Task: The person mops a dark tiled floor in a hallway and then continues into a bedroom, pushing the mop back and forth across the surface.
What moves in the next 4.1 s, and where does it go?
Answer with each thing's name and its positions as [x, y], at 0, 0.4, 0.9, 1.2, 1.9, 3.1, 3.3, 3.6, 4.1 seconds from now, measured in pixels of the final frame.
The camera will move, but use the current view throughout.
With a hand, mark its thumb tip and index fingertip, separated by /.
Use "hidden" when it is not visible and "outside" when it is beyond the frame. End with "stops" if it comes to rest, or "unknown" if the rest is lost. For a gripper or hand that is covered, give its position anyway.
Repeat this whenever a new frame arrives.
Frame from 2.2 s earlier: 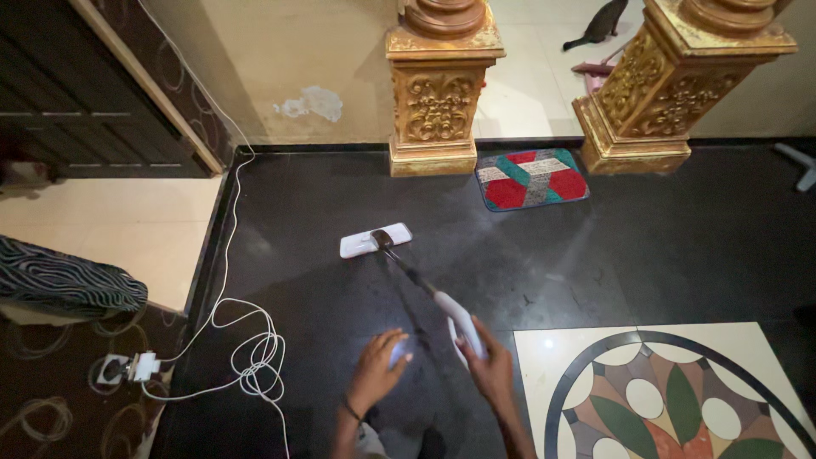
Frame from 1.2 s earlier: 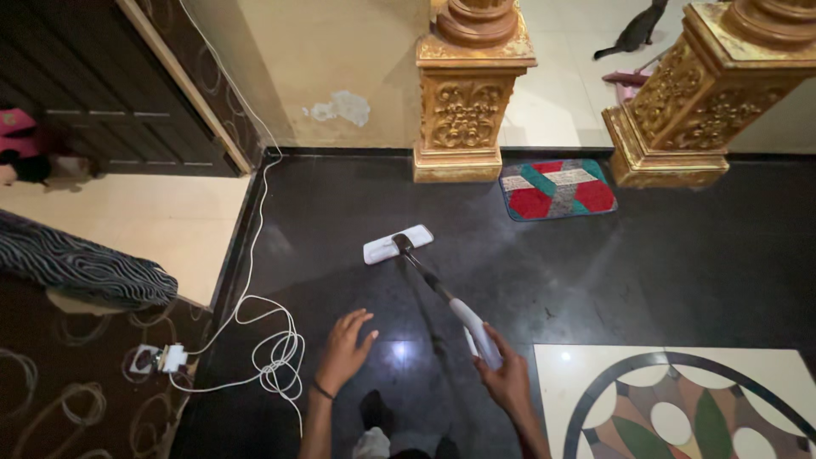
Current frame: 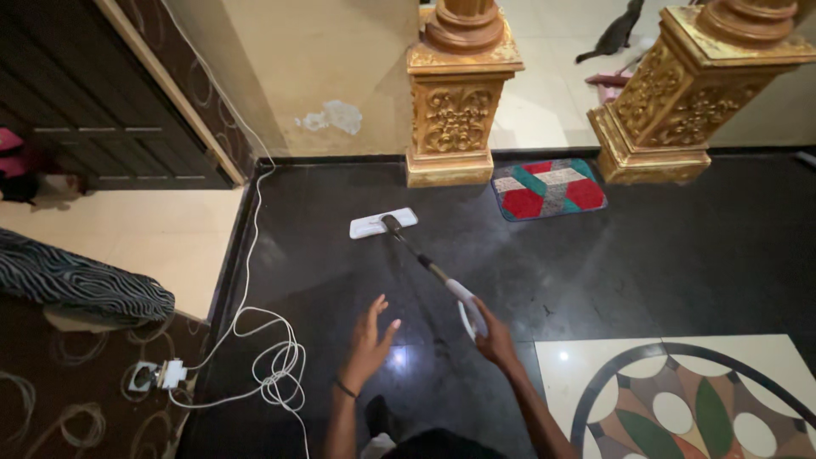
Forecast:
white flat spray mop: [425, 261] [465, 297] [460, 264] [452, 229] [504, 229] [628, 226] [591, 223] [515, 224] [461, 222]
left hand: [397, 324]/[381, 296] [422, 339]/[402, 310] [451, 339]/[438, 315] [477, 299]/[463, 278] [535, 266]/[522, 251] [586, 298]/[573, 295] [565, 267]/[557, 266] [544, 235]/[536, 234] [495, 304]/[484, 300]
right hand: [479, 328]/[476, 293] [550, 382]/[538, 334] [522, 328]/[516, 291] [501, 276]/[495, 244] [561, 278]/[547, 247] [748, 244]/[707, 225] [703, 246]/[671, 226] [603, 263]/[580, 243] [517, 266]/[488, 250]

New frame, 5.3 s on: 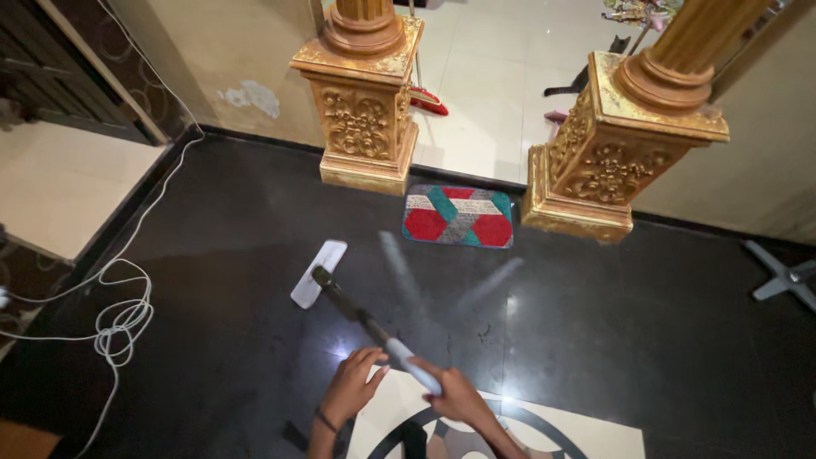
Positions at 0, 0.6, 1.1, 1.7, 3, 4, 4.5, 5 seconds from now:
white flat spray mop: [363, 317] [314, 368] [296, 399] [352, 387] [242, 225] [251, 171] [248, 160] [311, 202]
left hand: [387, 369]/[383, 356] outside outside outside [326, 306]/[317, 303] [304, 200]/[298, 203] [332, 215]/[321, 217] [399, 302]/[390, 310]
right hand: [426, 399]/[411, 359] [359, 455]/[350, 405] outside/[343, 414] [433, 448]/[420, 401] [305, 252]/[287, 228] [324, 178]/[303, 162] [294, 169]/[280, 156] [358, 225]/[341, 205]

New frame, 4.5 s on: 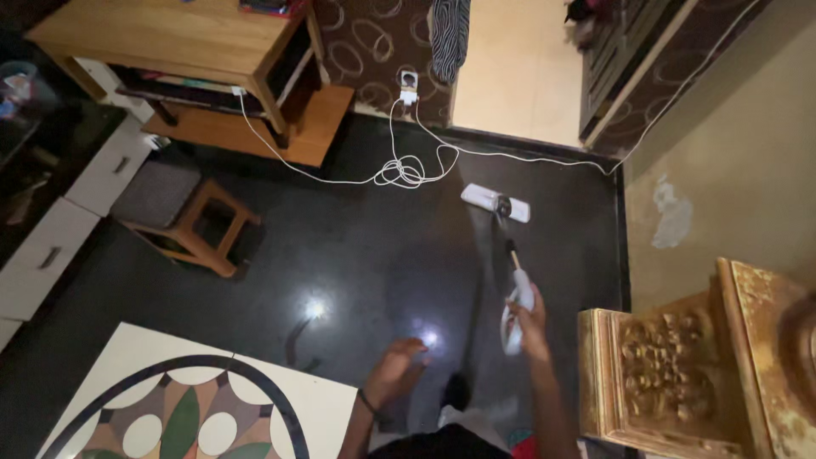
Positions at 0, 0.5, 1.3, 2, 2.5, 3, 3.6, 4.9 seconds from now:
white flat spray mop: [510, 246] [448, 331] [380, 261] [307, 233] [232, 204] [172, 155] [122, 180] [235, 216]
left hand: [427, 361]/[424, 347] outside/[305, 445] [188, 354]/[193, 340] [93, 250]/[100, 241] [26, 168]/[39, 163] [35, 148]/[49, 144] outside [110, 193]/[120, 191]
right hand: [508, 300]/[530, 279] [421, 396]/[455, 369] [346, 290]/[381, 275] [277, 264]/[312, 257] [204, 216]/[239, 220] [153, 159]/[173, 165] [63, 208]/[87, 224] [180, 259]/[199, 265]

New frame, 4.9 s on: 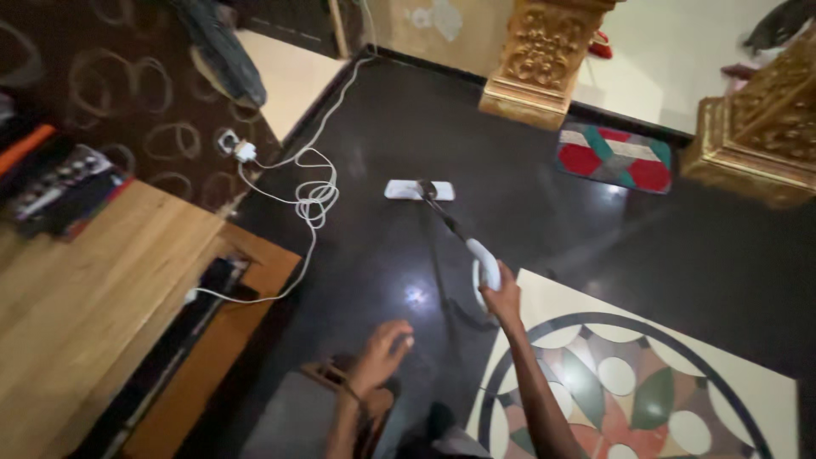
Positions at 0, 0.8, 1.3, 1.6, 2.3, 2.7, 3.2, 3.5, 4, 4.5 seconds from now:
white flat spray mop: [450, 223] [467, 134] [471, 101] [468, 65] outside outside outside outside outside outside
left hand: [409, 345]/[406, 334] [442, 200]/[438, 198] [476, 107]/[488, 126] [469, 79]/[480, 99] outside/[374, 12] outside outside outside outside outside
right hand: [484, 286]/[494, 266] [533, 171]/[531, 176] [530, 127]/[534, 130] [536, 82]/[530, 79] outside outside outside outside outside outside

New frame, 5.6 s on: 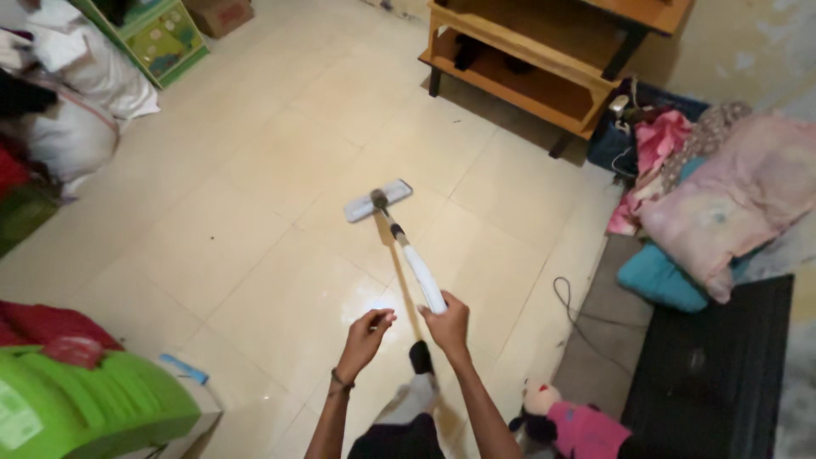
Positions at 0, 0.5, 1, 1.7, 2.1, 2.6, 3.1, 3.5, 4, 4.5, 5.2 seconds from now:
white flat spray mop: [396, 231] [395, 167] [398, 106] [377, 38] outside outside outside [347, 28] [382, 69] [431, 122] [462, 93]
left hand: [390, 319]/[391, 313] [381, 231]/[378, 229] [397, 151]/[396, 152] [381, 75]/[378, 76] [357, 42]/[352, 43] [317, 30]/[314, 33] [319, 61]/[313, 68] [370, 63]/[366, 76] [400, 109]/[389, 119] [479, 175]/[450, 186] [516, 132]/[497, 137]
right hand: [420, 308]/[433, 306] [427, 239]/[430, 240] [434, 162]/[436, 163] [415, 73]/[418, 74] [379, 22]/[383, 27] outside [332, 20]/[342, 22] [377, 76]/[367, 73] [488, 67]/[482, 77] [511, 133]/[502, 136] [552, 107]/[544, 109]

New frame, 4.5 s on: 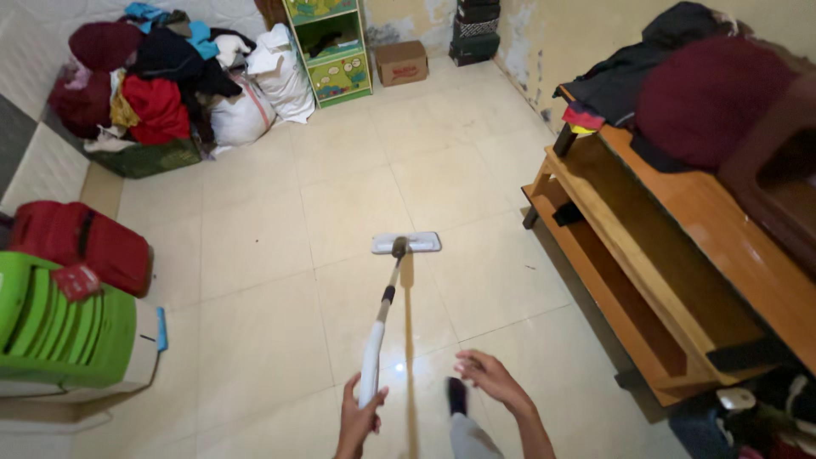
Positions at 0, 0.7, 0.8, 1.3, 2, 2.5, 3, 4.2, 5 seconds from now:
white flat spray mop: [389, 295] [430, 289] [431, 281] [414, 263] [417, 211] [412, 179] [399, 192] [395, 183] [398, 176]
left hand: [385, 391]/[360, 374] [456, 375]/[438, 362] [459, 363]/[442, 351] [434, 336]/[420, 327] [438, 275]/[423, 264] [425, 227]/[420, 239] [406, 248]/[403, 260] [402, 243]/[399, 245] [402, 223]/[405, 238]
right hand: [461, 368]/[458, 360] [552, 366]/[550, 358] [563, 359]/[561, 352] [521, 314]/[519, 306] [499, 272]/[501, 267] [514, 230]/[513, 229] [495, 230]/[497, 230] [504, 240]/[504, 238] [497, 229]/[497, 224]

